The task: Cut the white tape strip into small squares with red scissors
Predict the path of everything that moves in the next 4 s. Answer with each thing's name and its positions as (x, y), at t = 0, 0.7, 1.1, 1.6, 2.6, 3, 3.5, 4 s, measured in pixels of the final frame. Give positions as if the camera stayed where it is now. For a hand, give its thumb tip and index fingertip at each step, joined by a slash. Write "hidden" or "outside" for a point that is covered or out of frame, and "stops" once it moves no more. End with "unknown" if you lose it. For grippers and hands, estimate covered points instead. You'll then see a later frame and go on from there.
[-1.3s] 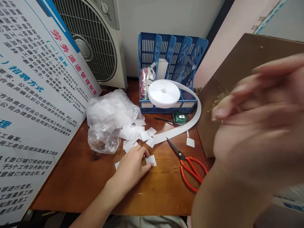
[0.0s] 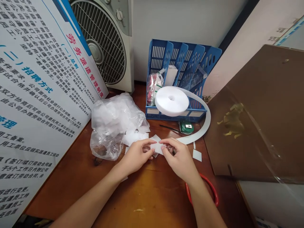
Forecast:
left hand: (157, 149)/(159, 144) (154, 149)/(158, 144) (152, 155)/(161, 148) (154, 146)/(156, 144) (159, 146)/(159, 144) (159, 147)/(163, 145) (160, 149)/(164, 147) (159, 150)/(163, 147)
right hand: (163, 147)/(159, 145) (160, 146)/(156, 145) (175, 142)/(171, 139) (178, 148)/(178, 156) (169, 147)/(164, 148) (162, 147)/(158, 145) (160, 147)/(157, 146) (165, 147)/(161, 145)

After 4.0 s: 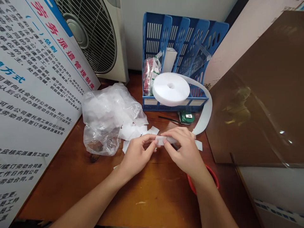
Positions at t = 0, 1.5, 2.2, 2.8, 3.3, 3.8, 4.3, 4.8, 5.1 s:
red-handled scissors: (204, 176) (206, 192) (173, 183) (170, 176) (171, 176) (170, 178) (169, 179) (175, 179) (206, 183)
white tape strip: (203, 122) (210, 116) (210, 125) (212, 124) (212, 121) (212, 123) (210, 122) (207, 117) (207, 117)
white tape square: (160, 141) (153, 142) (158, 147) (158, 145) (158, 146) (158, 147) (158, 147) (153, 142) (155, 141)
left hand: (159, 142)/(163, 139) (156, 140)/(161, 140) (160, 145)/(161, 141) (160, 144)/(161, 140) (160, 144)/(161, 141) (160, 144)/(161, 141) (160, 145)/(161, 142) (155, 140)/(154, 136) (142, 130)/(144, 131)
right hand: (165, 140)/(161, 138) (188, 207)/(196, 201) (166, 187)/(167, 198) (164, 180)/(165, 191) (164, 179)/(165, 191) (163, 181)/(165, 196) (162, 182)/(165, 197) (167, 178)/(169, 196) (193, 180)/(193, 191)

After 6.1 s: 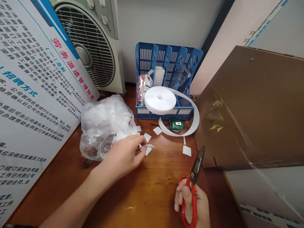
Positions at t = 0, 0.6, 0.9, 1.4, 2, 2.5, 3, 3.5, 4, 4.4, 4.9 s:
red-handled scissors: (192, 182) (193, 183) (193, 181) (189, 158) (184, 147) (189, 150) (179, 153) (185, 153) (172, 157) (177, 152) (176, 152)
white tape strip: (194, 125) (194, 125) (194, 124) (190, 124) (189, 122) (183, 124) (183, 128) (181, 127) (179, 125) (184, 123) (185, 123)
white tape square: (148, 146) (154, 148) (158, 149) (165, 152) (147, 146) (145, 155) (145, 166) (143, 168) (145, 160) (150, 156) (153, 151)
left hand: (146, 145)/(146, 147) (157, 135)/(157, 134) (164, 132)/(164, 136) (166, 155)/(163, 156) (155, 150)/(151, 151) (149, 164)/(143, 164) (150, 168)/(145, 168) (145, 174)/(141, 170) (149, 166)/(149, 154) (149, 152)/(148, 152) (149, 156)/(152, 155)
right hand: (181, 184)/(179, 193) (183, 183)/(179, 192) (182, 182)/(178, 190) (176, 155)/(176, 159) (164, 144)/(172, 150) (169, 148)/(177, 154) (158, 155)/(168, 158) (164, 153)/(174, 157) (152, 158)/(164, 162) (159, 152)/(168, 159) (160, 150)/(168, 159)

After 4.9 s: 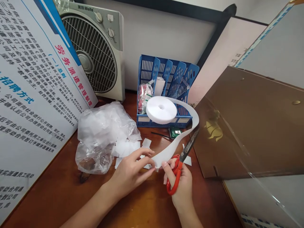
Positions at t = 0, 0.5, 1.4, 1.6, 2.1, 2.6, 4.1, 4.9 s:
red-handled scissors: (180, 163) (187, 165) (188, 168) (187, 168) (190, 168) (179, 166) (171, 202) (165, 189)
white tape strip: (186, 133) (194, 141) (194, 139) (194, 140) (195, 138) (190, 135) stops
white tape square: (157, 163) (158, 160) (158, 159) (159, 159) (160, 160) (156, 163) (149, 160) (148, 158)
left hand: (153, 168)/(156, 167) (156, 160)/(152, 162) (157, 157)/(152, 159) (157, 157)/(154, 151) (159, 160)/(158, 156) (160, 163)/(162, 160) (152, 159)/(151, 153) (150, 158)/(149, 153)
right hand: (164, 162)/(172, 171) (169, 160)/(177, 170) (168, 164)/(175, 173) (164, 165)/(175, 173) (166, 165)/(177, 174) (161, 167)/(172, 173) (163, 206)/(161, 211) (157, 194)/(156, 202)

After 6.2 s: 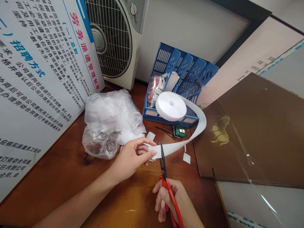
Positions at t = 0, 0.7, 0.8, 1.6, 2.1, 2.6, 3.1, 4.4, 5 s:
red-handled scissors: (166, 181) (164, 181) (164, 181) (182, 179) (185, 181) (185, 180) (188, 180) (186, 156) (183, 156)
white tape square: (155, 152) (153, 152) (153, 152) (147, 145) (143, 146) (143, 149) hidden (159, 158) (158, 155)
left hand: (158, 151)/(156, 147) (157, 151)/(155, 146) (157, 151)/(155, 147) (148, 144)/(146, 143) (145, 143)/(144, 146) (147, 149)/(146, 150) (168, 144)/(168, 148) (159, 160)/(155, 159) (163, 159)/(162, 157)
right hand: (158, 186)/(156, 194) (155, 185)/(155, 196) (155, 185)/(155, 197) (171, 178)/(169, 188) (175, 179)/(171, 188) (177, 178)/(171, 187) (182, 178)/(173, 187) (169, 152)/(173, 162) (164, 155)/(169, 160)

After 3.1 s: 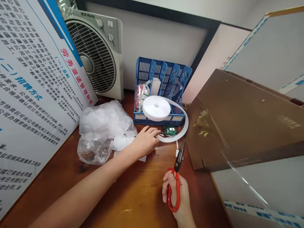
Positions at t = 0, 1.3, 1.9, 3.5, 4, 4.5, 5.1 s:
red-handled scissors: (176, 173) (169, 149) (167, 150) hidden (158, 180) stops
white tape square: hidden (145, 155) (145, 153) (140, 152) (140, 154) stops
left hand: (157, 143)/(157, 147) (145, 156)/(143, 156) (148, 156)/(150, 154) (142, 153)/(145, 153) (143, 156)/(145, 156) (143, 157)/(145, 157) (142, 158)/(146, 155)
right hand: (169, 171)/(164, 182) (154, 149)/(159, 157) (150, 152)/(157, 156) unknown

